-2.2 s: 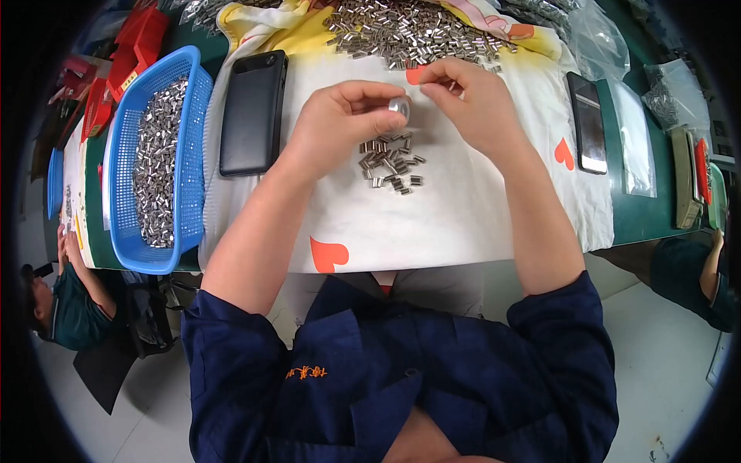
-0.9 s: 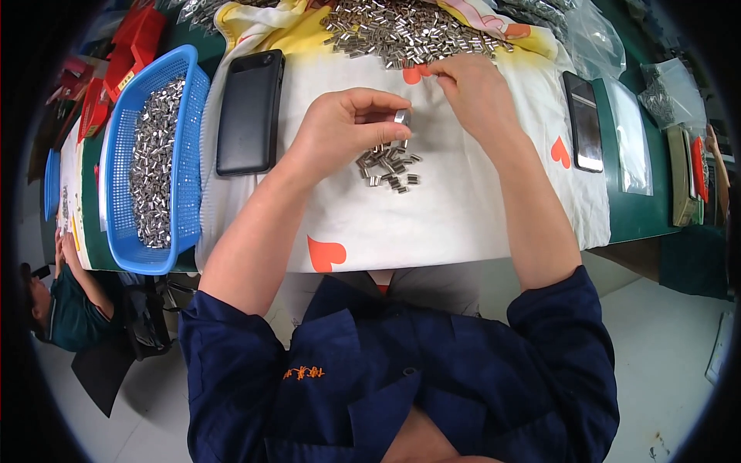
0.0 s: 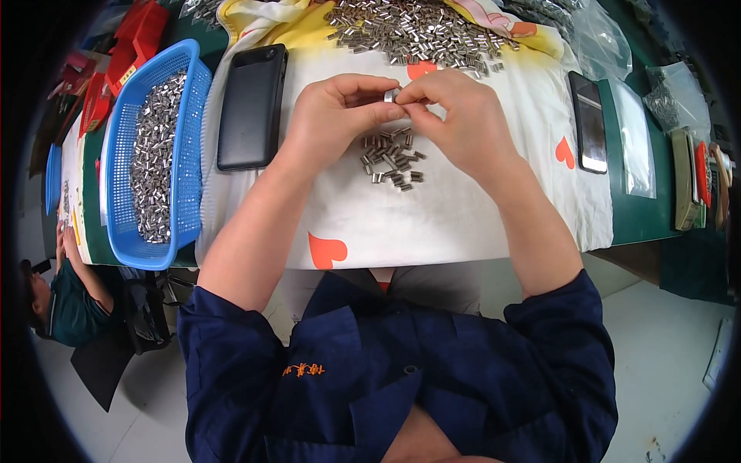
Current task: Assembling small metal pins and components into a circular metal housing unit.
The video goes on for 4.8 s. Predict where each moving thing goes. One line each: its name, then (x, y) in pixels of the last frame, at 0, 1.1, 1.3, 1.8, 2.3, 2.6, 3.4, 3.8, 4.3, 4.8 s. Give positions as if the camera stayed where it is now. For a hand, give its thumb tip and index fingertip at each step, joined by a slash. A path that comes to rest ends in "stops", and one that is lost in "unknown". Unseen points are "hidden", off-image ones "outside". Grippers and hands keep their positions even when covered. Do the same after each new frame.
round silver metal housing: (393, 96) (396, 102) (394, 98) (398, 109) (398, 104) (396, 98) (393, 100) (398, 110) (394, 99) (393, 100)
small metal pin: hidden hidden hidden hidden hidden hidden hidden (463, 71) (437, 87) (402, 102)
right hand: (413, 105)/(411, 95) (421, 108)/(417, 103) (418, 107)/(415, 100) (422, 107)/(415, 96) (458, 89)/(460, 91) (431, 87)/(424, 81) (416, 106)/(411, 97) (476, 71)/(474, 68) (451, 87)/(451, 89) (418, 107)/(412, 99)

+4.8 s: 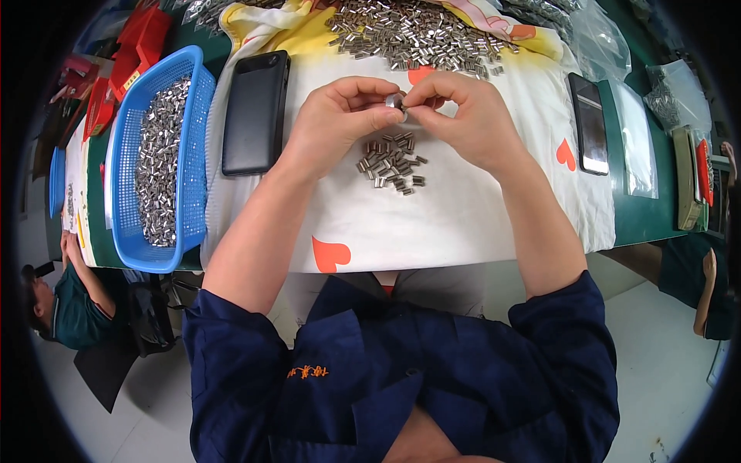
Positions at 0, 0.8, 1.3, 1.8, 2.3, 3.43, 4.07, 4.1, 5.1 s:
round silver metal housing: (395, 104) (408, 117) (399, 104) (400, 112) (402, 111) (406, 116) (399, 105) stops
small metal pin: hidden (437, 67) (409, 105) (409, 114) hidden hidden hidden hidden hidden
small metal pin: hidden hidden hidden hidden hidden (440, 70) (408, 108) (407, 108) hidden
left hand: (392, 112)/(394, 89) (410, 127)/(410, 106) (396, 111)/(396, 91) (398, 116)/(399, 96) (402, 119)/(406, 100) (406, 128)/(408, 106) (396, 113)/(396, 95) stops
right hand: (419, 111)/(413, 103) (448, 70)/(448, 64) (421, 108)/(417, 103) (417, 115)/(420, 107) (444, 74)/(443, 68) (446, 73)/(447, 67) (423, 107)/(416, 102) (420, 110)/(413, 105) (436, 81)/(439, 77)

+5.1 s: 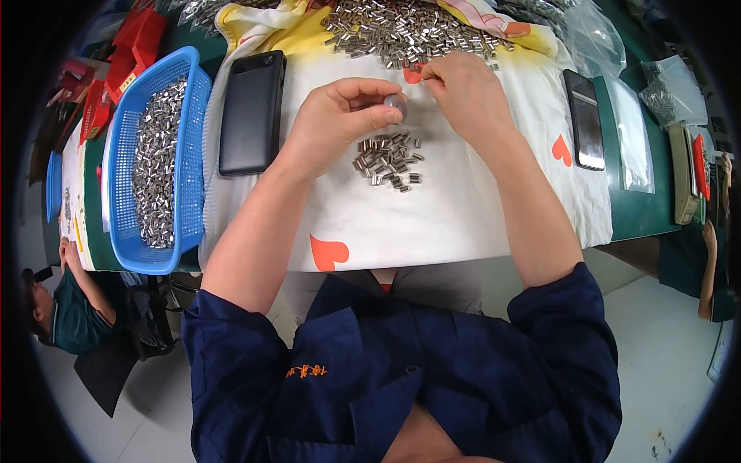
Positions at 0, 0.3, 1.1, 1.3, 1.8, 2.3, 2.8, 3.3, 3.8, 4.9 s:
round silver metal housing: (396, 105) (389, 97) (404, 115) (405, 109) (393, 97) (393, 98) (397, 100) (415, 125) (412, 121) (407, 110)
small metal pin: hidden hidden hidden (416, 72) (403, 94) (402, 104) (405, 103) hidden hidden hidden
left hand: (394, 112)/(396, 92) (387, 104)/(386, 79) (402, 128)/(405, 107) (404, 123)/(405, 102) (389, 102)/(391, 83) (392, 111)/(394, 89) (395, 117)/(397, 88) (409, 144)/(419, 117) (410, 136)/(415, 112) (402, 125)/(407, 100)
right hand: (432, 79)/(434, 75) (411, 104)/(407, 97) (428, 81)/(429, 71) (426, 74)/(426, 67) (414, 98)/(410, 91) (414, 108)/(411, 101) (414, 105)/(415, 97) (431, 69)/(426, 61) (439, 74)/(436, 65) (422, 88)/(418, 78)

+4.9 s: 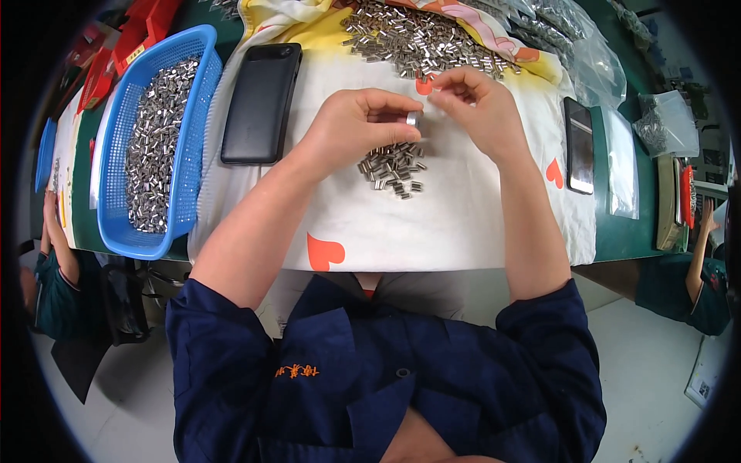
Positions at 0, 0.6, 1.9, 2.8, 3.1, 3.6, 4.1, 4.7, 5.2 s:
round silver metal housing: (415, 119) (406, 107) (407, 108) (414, 123) (411, 119) (406, 105) (405, 106) (412, 117) (406, 108)
small metal pin: hidden hidden hidden (446, 78) (437, 92) (424, 103) (412, 110) hidden hidden
left hand: (408, 133)/(415, 109) (403, 114)/(406, 96) (404, 117)/(406, 97) (409, 136)/(416, 114) (407, 132)/(414, 110) (403, 114)/(408, 94) (404, 114)/(406, 94) (413, 128)/(415, 109) (404, 115)/(407, 96)
right hand: (431, 99)/(428, 90) (425, 111)/(421, 104) (440, 99)/(436, 96) (449, 84)/(451, 78) (445, 96)/(444, 89) (435, 102)/(428, 97) (424, 113)/(423, 108) (430, 95)/(427, 80) (433, 98)/(431, 97)

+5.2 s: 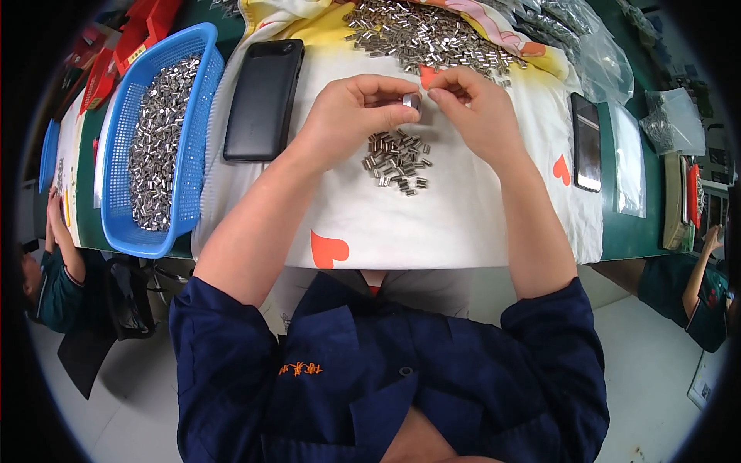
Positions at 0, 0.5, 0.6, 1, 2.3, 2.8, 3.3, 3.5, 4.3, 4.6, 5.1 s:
round silver metal housing: (411, 103) (409, 101) (410, 104) (414, 113) (424, 83) (433, 97) (397, 114) (364, 98) (483, 163) stops
small metal pin: hidden hidden hidden hidden hidden (437, 112) (448, 146) (419, 156) hidden hidden hidden
left hand: (409, 110)/(412, 91) (410, 113)/(410, 93) (412, 115)/(412, 93) (411, 122)/(416, 98) (421, 69)/(422, 66) (414, 98)/(411, 99) (382, 111)/(381, 112) (347, 97)/(350, 93) (383, 114)/(461, 74) (186, 295)/(239, 226) (240, 252)/(250, 249)
right hand: (438, 93)/(436, 92) (428, 108)/(426, 100) (430, 111)/(427, 101) (446, 94)/(443, 87) (449, 102)/(452, 87) (443, 122)/(450, 113) (451, 160)/(457, 155) (429, 163)/(432, 155) (621, 220)/(585, 149) (558, 231)/(490, 183) (312, 277)/(298, 270)

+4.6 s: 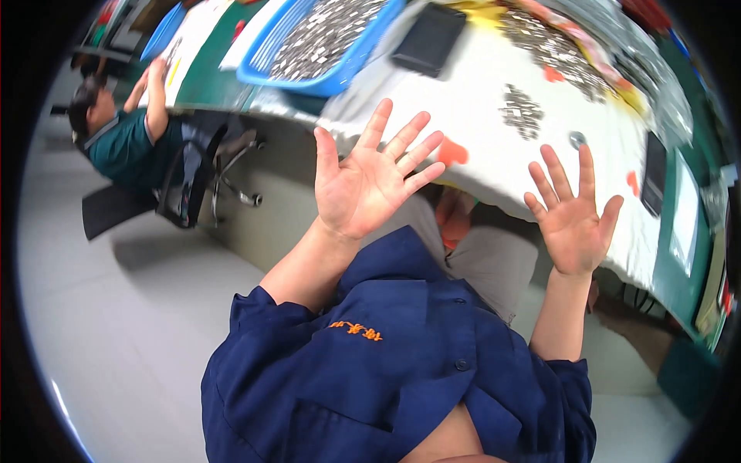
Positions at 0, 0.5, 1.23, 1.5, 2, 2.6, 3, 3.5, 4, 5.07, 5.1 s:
white cloth with red hearts: (521, 119) (521, 119) (522, 126) (512, 129) (517, 127) (513, 137) (510, 138) (512, 140) (519, 146) (531, 137) (533, 137)
left hand: (313, 125)/(392, 97) (333, 170)/(343, 173) (340, 160)/(378, 149) (335, 162)/(382, 142) (355, 181)/(367, 174) (353, 188)/(360, 183) (332, 169)/(353, 166) (320, 164)/(321, 164) (349, 180)/(363, 156) (292, 168)/(369, 144) (292, 171)/(369, 147)
right hand: (626, 198)/(581, 144) (412, 189)/(394, 190) (384, 206)/(366, 170) (364, 216)/(343, 189) (386, 172)/(373, 148) (360, 225)/(371, 205) (372, 209)/(380, 208) (412, 170)/(409, 183) (318, 193)/(308, 152) (370, 173)/(359, 137) (376, 171)/(365, 135)

